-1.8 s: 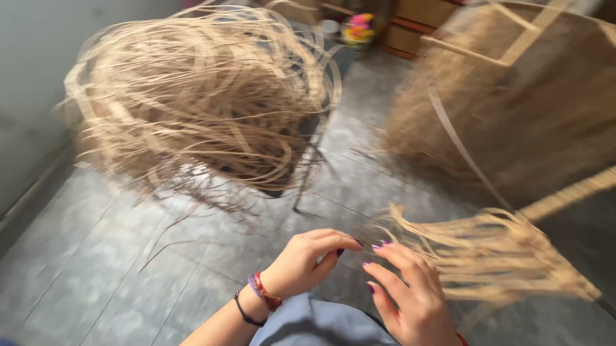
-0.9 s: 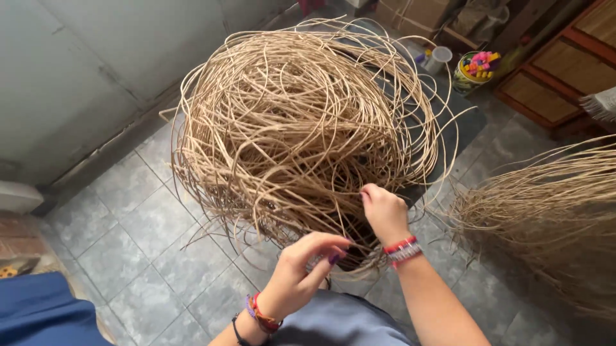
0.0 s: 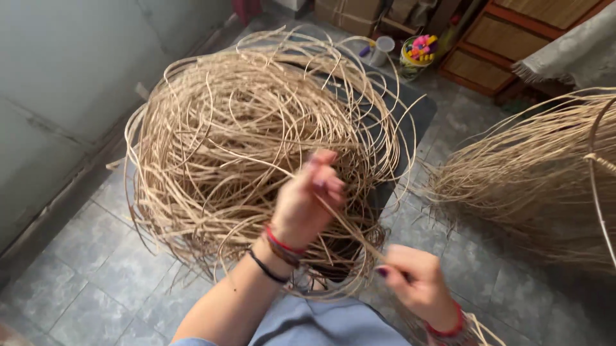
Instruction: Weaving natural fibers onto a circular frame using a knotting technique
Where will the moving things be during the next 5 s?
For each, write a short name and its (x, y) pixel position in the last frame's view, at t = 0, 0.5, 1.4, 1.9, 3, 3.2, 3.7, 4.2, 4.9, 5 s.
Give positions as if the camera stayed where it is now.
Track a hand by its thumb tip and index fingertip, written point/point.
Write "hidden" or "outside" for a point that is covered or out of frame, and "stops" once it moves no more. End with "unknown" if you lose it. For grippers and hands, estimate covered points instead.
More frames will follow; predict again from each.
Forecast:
tan natural fiber strand: (342, 219) (325, 197) (384, 217) (381, 233) (380, 284) (389, 294) (393, 330) outside outside outside
left hand: (319, 164)/(330, 155) (381, 206)/(399, 200) (367, 181)/(382, 197) (332, 155)/(343, 167) (369, 267)/(393, 272) (367, 260)/(382, 267) (388, 249)/(394, 268) outside outside outside
right hand: (381, 267)/(398, 284) (392, 247)/(384, 243) (405, 258)/(396, 259) (415, 281)/(406, 288) (407, 328)/(399, 323) outside outside outside outside outside

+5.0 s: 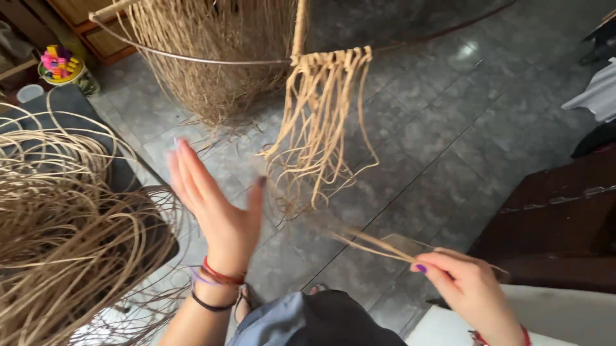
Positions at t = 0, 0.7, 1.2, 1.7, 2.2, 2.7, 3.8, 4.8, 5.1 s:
tan natural fiber strand: (371, 243) (400, 215) (397, 166) (421, 140) (438, 142) (399, 147) (388, 64) (411, 75) (386, 79)
left hand: (263, 175)/(185, 149) (341, 232)/(331, 181) (305, 192)/(318, 189) (376, 163)/(377, 159) (425, 158)/(427, 156) (359, 164)/(361, 163) (401, 110)/(376, 63) (409, 50)/(401, 49) (376, 57)/(370, 62)
right hand: (426, 266)/(414, 267) (437, 223)/(428, 224) (448, 180)/(441, 179) (464, 126)/(461, 135) (450, 137)/(447, 139) (445, 140)/(447, 148) (412, 55)/(410, 56) (408, 101)/(393, 101) (403, 100)/(390, 107)

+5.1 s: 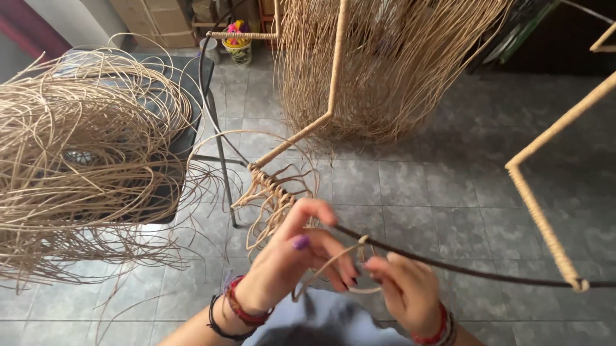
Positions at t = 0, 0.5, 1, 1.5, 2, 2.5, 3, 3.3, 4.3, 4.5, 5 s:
tan natural fiber strand: (356, 247) (368, 259) (351, 258) (367, 243) (360, 252) (369, 265) (334, 257) (326, 236) (315, 225) (315, 234) (294, 251)
left hand: (308, 238)/(331, 228) (340, 283)/(359, 251) (270, 259)/(274, 265) (334, 241)/(357, 215) (355, 262)/(366, 235) (261, 244)/(276, 217) (165, 192)/(182, 181) (299, 278)/(331, 271) (260, 167)/(277, 190) (228, 214)/(260, 240) (257, 268)/(277, 290)
right hand: (383, 272)/(368, 266) (368, 270)/(356, 274) (365, 263)/(356, 264) (368, 253)/(357, 260) (370, 265)/(356, 271) (375, 271)/(365, 279) (347, 281)/(337, 278) (331, 283)/(324, 259) (346, 265)/(344, 254) (332, 268)/(322, 261) (290, 293)/(304, 280)

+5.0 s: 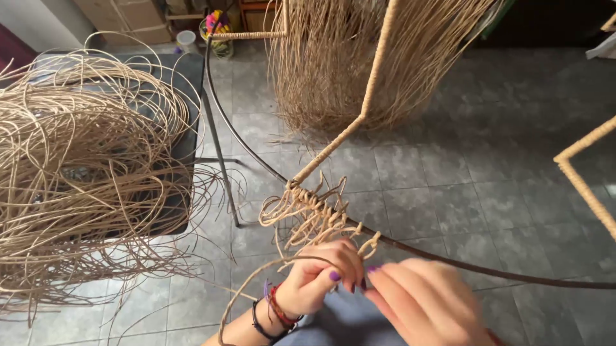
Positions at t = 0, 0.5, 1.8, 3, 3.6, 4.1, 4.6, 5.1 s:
tan natural fiber strand: (364, 248) (315, 258) hidden hidden hidden hidden hidden hidden
tan natural fiber strand: hidden hidden hidden (89, 108) (126, 129) (99, 133) (135, 125) (126, 117)
left hand: (336, 270)/(352, 289) (314, 250)/(328, 250) (133, 293)/(136, 278) (48, 132)/(76, 115) (171, 168)/(172, 176) (120, 127)/(132, 138) (115, 115)/(125, 122) (72, 120)/(85, 113)
right hand: (366, 291)/(378, 276) (382, 244)/(376, 233) (186, 280)/(168, 257) (115, 119)/(113, 108) (141, 129)/(141, 138) (156, 132)/(156, 128) (160, 126)/(154, 125) (178, 119)/(170, 114)

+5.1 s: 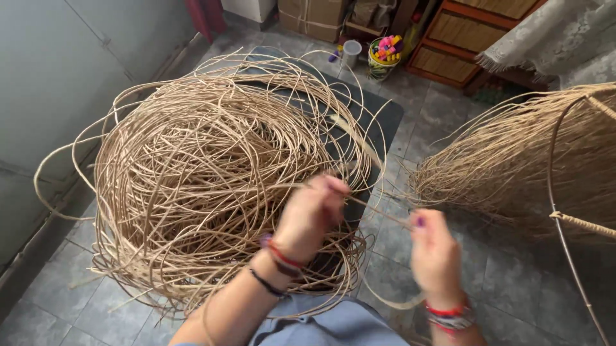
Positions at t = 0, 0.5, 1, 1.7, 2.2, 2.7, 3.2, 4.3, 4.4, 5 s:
tan natural fiber strand: (375, 210) (395, 201) (389, 196) (427, 232) (426, 260) outside outside outside outside outside
left hand: (334, 199)/(346, 193) (302, 169)/(312, 176) (345, 189)/(358, 193) (337, 176)/(348, 182) (399, 233)/(387, 254) (406, 315)/(429, 331) outside outside outside outside
right hand: (420, 230)/(413, 219) (453, 228)/(444, 220) (430, 232)/(420, 219) (456, 270)/(449, 261) (440, 305)/(431, 294) outside outside outside outside outside

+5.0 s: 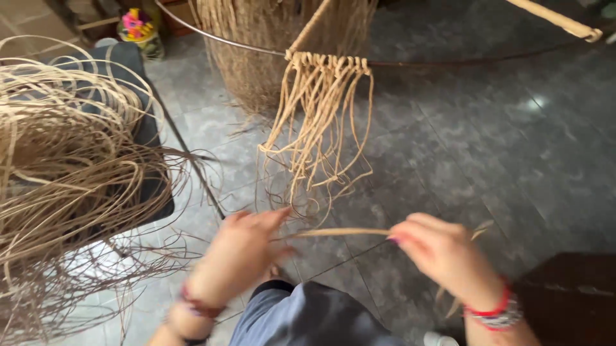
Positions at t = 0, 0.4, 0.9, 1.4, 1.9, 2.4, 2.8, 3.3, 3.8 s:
tan natural fiber strand: (346, 232) (339, 195) (380, 176) (413, 162) (425, 149) (395, 59) (431, 105) (439, 101) (427, 107)
left hand: (298, 256)/(295, 214) (270, 200)/(267, 202) (339, 182)/(349, 182) (360, 168)/(360, 173) (380, 172)/(381, 169) (425, 128)/(436, 107) (409, 123)/(410, 117) (466, 140)/(459, 142) (426, 101)/(417, 73)
right hand: (397, 239)/(394, 237) (407, 204)/(406, 208) (418, 181)/(406, 180) (461, 160)/(463, 162) (482, 125)/(470, 131) (445, 56)/(436, 49) (449, 118)/(458, 76) (462, 146)/(420, 132) (435, 136)/(434, 122)

